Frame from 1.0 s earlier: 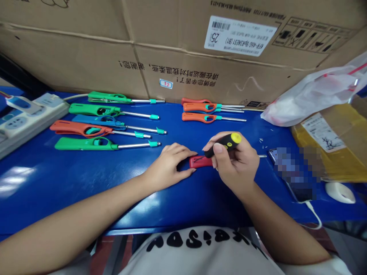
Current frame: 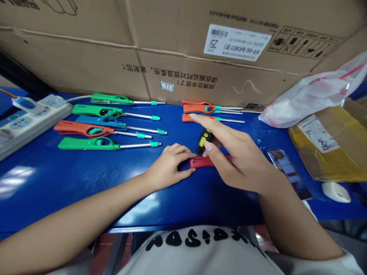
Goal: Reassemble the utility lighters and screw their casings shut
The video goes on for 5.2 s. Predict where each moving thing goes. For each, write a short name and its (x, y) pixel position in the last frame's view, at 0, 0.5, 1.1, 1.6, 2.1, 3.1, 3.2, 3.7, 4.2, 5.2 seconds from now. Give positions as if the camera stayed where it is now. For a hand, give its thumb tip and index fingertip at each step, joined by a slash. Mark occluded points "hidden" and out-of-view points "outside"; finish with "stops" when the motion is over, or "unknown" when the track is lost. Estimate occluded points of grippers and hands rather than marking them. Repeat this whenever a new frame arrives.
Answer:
black and yellow screwdriver: (204, 142) (200, 143) (203, 149) (208, 147) (205, 143) (209, 143) (210, 150) (207, 156) (210, 156) (215, 147)
red utility lighter: (209, 162) (209, 161) (196, 164) (198, 164) (202, 163) (209, 160) (218, 156) hidden hidden (200, 163)
right hand: (205, 147)/(187, 120) (206, 145)/(184, 135) (192, 153)/(186, 140) (196, 150)/(191, 139) (203, 148)/(187, 130) (209, 146)/(192, 134) (200, 150)/(200, 146) (197, 155)/(199, 152) (198, 155)/(200, 152) (206, 152)/(197, 131)

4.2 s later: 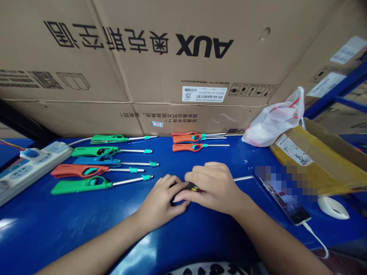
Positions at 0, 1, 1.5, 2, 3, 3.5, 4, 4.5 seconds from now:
black and yellow screwdriver: (193, 188) (195, 179) (189, 178) (184, 184) (183, 188) (185, 187) (186, 183) (189, 184)
red utility lighter: hidden (190, 194) (193, 192) (190, 193) (189, 195) (187, 195) (203, 188) (204, 187)
right hand: (181, 189)/(184, 185) (186, 185)/(179, 166) (192, 181)/(175, 158) (188, 187)/(167, 171) (190, 187)/(167, 182) (189, 189)/(168, 182) (185, 187)/(171, 176) (182, 188)/(176, 177)

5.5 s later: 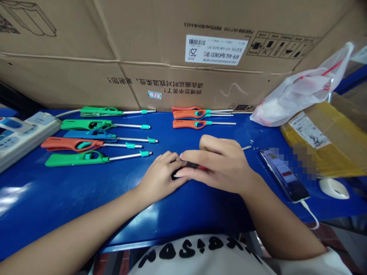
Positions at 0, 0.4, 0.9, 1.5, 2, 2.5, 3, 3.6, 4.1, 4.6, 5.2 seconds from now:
black and yellow screwdriver: (191, 165) (190, 162) (191, 169) (187, 163) (191, 168) (229, 136) (259, 129) (233, 136) (236, 137) (232, 138) (231, 139)
red utility lighter: (202, 167) (202, 165) (185, 171) (187, 172) (191, 166) (195, 161) (194, 147) (199, 120) stops
left hand: (188, 174)/(188, 167) (189, 175)/(187, 169) (188, 174)/(190, 166) (188, 174)/(188, 168) (187, 173)/(187, 168) (175, 170)/(177, 160) (176, 153)/(180, 146) (186, 123)/(190, 119) (184, 124)/(183, 120) (189, 125)/(183, 119) (187, 130)/(184, 119)
right hand: (180, 170)/(182, 158) (184, 165)/(178, 151) (181, 175)/(174, 156) (192, 167)/(165, 148) (176, 175)/(176, 159) (228, 143)/(230, 131) (252, 131)/(262, 131) (231, 141)/(238, 141) (235, 142)/(235, 138) (232, 141)/(228, 137) (232, 143)/(229, 137)

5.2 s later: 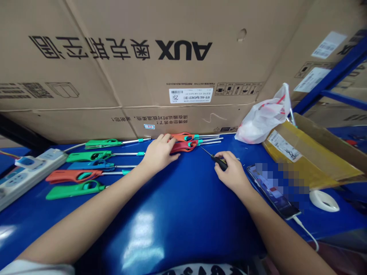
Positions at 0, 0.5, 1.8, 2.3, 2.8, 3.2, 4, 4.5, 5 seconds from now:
green lighter casing cover half: (76, 189) (66, 192) (185, 187) (183, 176) stops
green lighter casing base half: (76, 194) (64, 197) (186, 195) (185, 195) (185, 197) (185, 195) (186, 194) (187, 196) (188, 203)
metal lighter nozzle tube with wires: hidden (135, 185) (218, 192) (211, 193) (227, 189) (227, 188) (217, 181) (213, 184) (212, 189)
small clear lighter gas tank: hidden hidden hidden (176, 197) (174, 197) (175, 192) (189, 188) (189, 186) (190, 189)
teal lighter trigger: hidden hidden (190, 193) (191, 193) (192, 193) (192, 192) (194, 176) (196, 175) (194, 179)
left hand: (177, 154)/(175, 145) (127, 180)/(133, 185) (172, 193)/(176, 187) (168, 182)/(172, 178) (176, 205)/(173, 199) (178, 193)/(176, 194) (179, 198)/(182, 190) (181, 200)/(185, 193) (185, 208)/(186, 194)
right hand: (218, 163)/(215, 158) (222, 164)/(218, 156) (215, 163)/(214, 159) (203, 176)/(199, 177) (195, 200)/(197, 195) (197, 192)/(198, 194) (200, 177)/(199, 178) (200, 178)/(200, 177) (200, 181)/(199, 180)

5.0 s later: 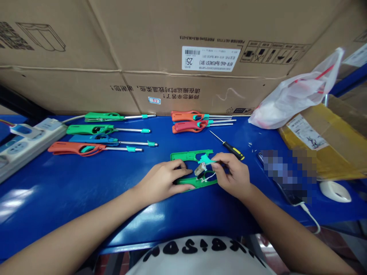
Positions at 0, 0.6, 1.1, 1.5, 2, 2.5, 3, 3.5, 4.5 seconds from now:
metal lighter nozzle tube with wires: (222, 172) (222, 172) (223, 174) (224, 169) (223, 166) (219, 162) (215, 169) (213, 173) (215, 170)
small clear lighter gas tank: (200, 170) (196, 170) (196, 171) (203, 161) (188, 164) (188, 165) (185, 170) (186, 164) (186, 164)
teal lighter trigger: (205, 160) (200, 162) (201, 164) (209, 153) (198, 163) (197, 164) stops
left hand: (193, 187)/(193, 174) (194, 189)/(192, 178) (197, 191)/(189, 179) (195, 192)/(189, 181) (191, 179)/(187, 175) (188, 173)/(191, 168) (191, 173)/(193, 170) (186, 168)/(190, 166) (190, 173)/(191, 173)
right hand: (212, 163)/(210, 161) (207, 163)/(205, 163) (209, 166)/(205, 165) (216, 158)/(215, 155) (203, 165)/(199, 161) (209, 164)/(206, 162) (202, 170)/(200, 169) (202, 176)/(200, 179) (201, 175)/(200, 172)

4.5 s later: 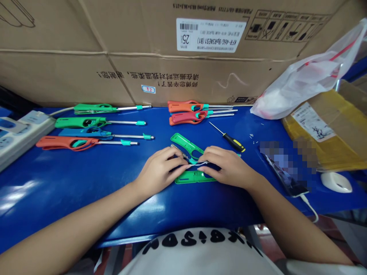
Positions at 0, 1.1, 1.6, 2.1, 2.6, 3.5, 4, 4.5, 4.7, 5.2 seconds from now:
metal lighter nozzle tube with wires: (214, 163) (215, 163) (217, 162) (217, 160) (221, 158) (217, 160) (220, 159) (223, 157) (221, 158) (219, 160)
small clear lighter gas tank: (183, 157) (184, 160) (181, 155) (179, 154) (187, 160) (177, 151) stops
left hand: (188, 166)/(189, 166) (186, 167)/(185, 167) (180, 162)/(182, 160) (175, 156)/(180, 151) (182, 164)/(188, 156) (177, 159)/(181, 151) (184, 175)/(185, 167) (180, 163)/(177, 160) (182, 165)/(185, 154) (183, 171)/(192, 168)
right hand: (199, 169)/(198, 165) (201, 165)/(200, 165) (206, 166)/(205, 164) (206, 153)/(201, 150) (195, 163)/(196, 165) (208, 157)/(203, 156) (212, 153)/(212, 156) (214, 157)/(216, 158) (214, 160)/(213, 159) (211, 163)/(211, 162)

